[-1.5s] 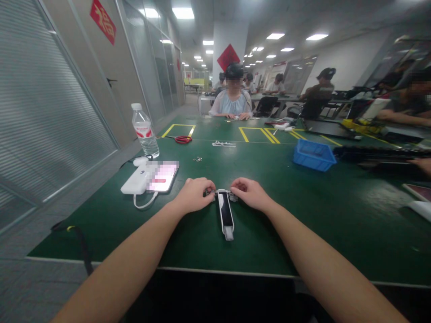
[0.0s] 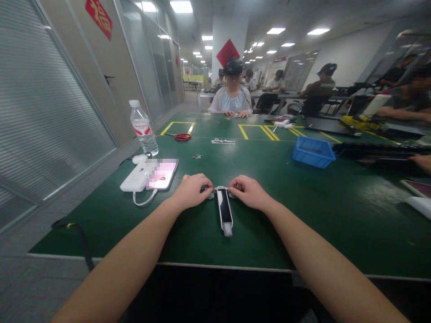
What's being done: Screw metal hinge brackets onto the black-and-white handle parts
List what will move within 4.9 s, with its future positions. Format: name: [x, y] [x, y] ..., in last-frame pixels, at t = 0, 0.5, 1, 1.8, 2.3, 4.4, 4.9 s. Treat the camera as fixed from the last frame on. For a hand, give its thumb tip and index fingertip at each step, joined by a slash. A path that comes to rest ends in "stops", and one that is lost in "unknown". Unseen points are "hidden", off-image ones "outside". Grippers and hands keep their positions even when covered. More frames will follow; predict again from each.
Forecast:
black-and-white handle part: [224, 210] [225, 210] [224, 211] [223, 205] [258, 178] [405, 216] [408, 216]
metal hinge bracket: [211, 195] [211, 195] [211, 195] [210, 193] [237, 167] [364, 202] [366, 203]
metal hinge bracket: [232, 194] [232, 194] [232, 194] [248, 177] [259, 164] [404, 205] [407, 206]
left hand: [212, 189]/[213, 191] [212, 189]/[212, 191] [212, 190]/[211, 192] [207, 184]/[208, 185] [202, 181]/[204, 182] [205, 189]/[206, 187] [205, 188]/[206, 187]
right hand: [231, 189]/[231, 191] [232, 190]/[231, 190] [231, 189]/[231, 191] [213, 206]/[223, 178] [253, 183]/[258, 159] [378, 208]/[393, 207] [379, 206]/[400, 203]

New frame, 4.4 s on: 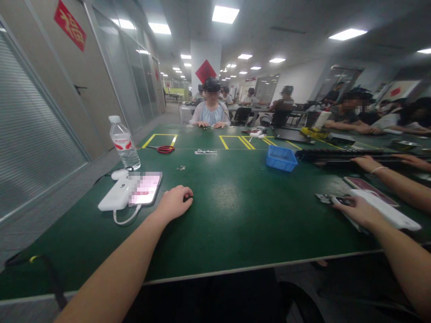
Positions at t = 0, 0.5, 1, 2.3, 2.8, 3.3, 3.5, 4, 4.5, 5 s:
black-and-white handle part: [348, 206] [349, 206] [349, 206] [340, 203] [339, 203] [338, 202] [337, 201] [341, 201] [345, 200] [349, 200]
metal hinge bracket: [348, 197] [349, 198] [347, 198] hidden hidden hidden hidden hidden hidden [348, 183]
right hand: [332, 202]/[342, 200] [332, 200]/[345, 197] [332, 200]/[341, 198] [332, 203]/[328, 195] [334, 202]/[325, 193] stops

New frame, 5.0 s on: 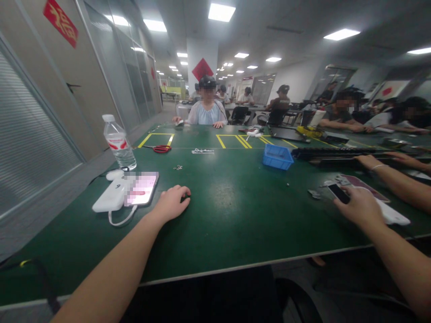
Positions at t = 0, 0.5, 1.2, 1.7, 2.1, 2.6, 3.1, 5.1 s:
black-and-white handle part: [343, 196] [328, 196] [324, 197] [323, 196] [328, 194] [326, 196] [326, 197] hidden
metal hinge bracket: [341, 180] [329, 178] [323, 180] [322, 179] [329, 177] [324, 178] [323, 180] [311, 189]
right hand: [333, 196]/[336, 189] [323, 197]/[323, 187] [324, 198]/[318, 188] [323, 198]/[319, 188] stops

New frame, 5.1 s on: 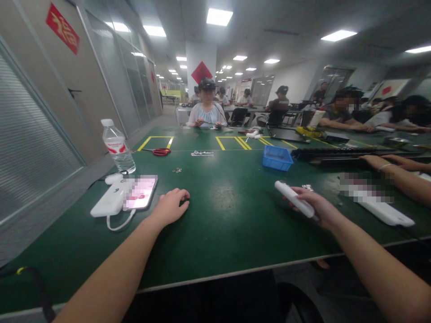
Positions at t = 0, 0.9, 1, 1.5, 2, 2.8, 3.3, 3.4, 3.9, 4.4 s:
metal hinge bracket: [308, 190] [308, 190] [308, 190] [251, 186] [192, 182] [188, 190] [176, 190] [175, 189] [180, 188] [179, 190]
left hand: [187, 202]/[189, 200] [201, 203]/[202, 193] [201, 203]/[202, 193] [202, 202]/[202, 194] [204, 208]/[205, 199] [189, 200]/[192, 191] [180, 193]/[183, 189] [177, 194]/[181, 183] [176, 190]/[181, 188] [182, 194]/[186, 190]

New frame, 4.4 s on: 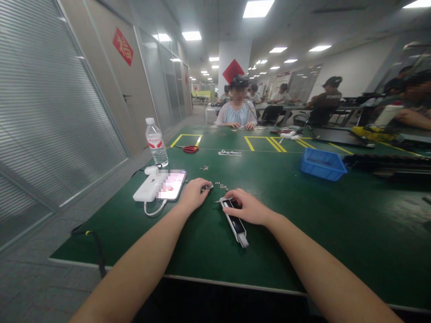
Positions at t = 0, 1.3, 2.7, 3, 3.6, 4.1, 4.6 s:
metal hinge bracket: [207, 187] [205, 182] hidden hidden [195, 184] stops
left hand: [209, 190]/[212, 187] [204, 182]/[207, 181] [214, 194]/[215, 191] [206, 189]/[213, 187] [213, 196]/[220, 188] [217, 198]/[220, 178] [214, 197]/[218, 182]

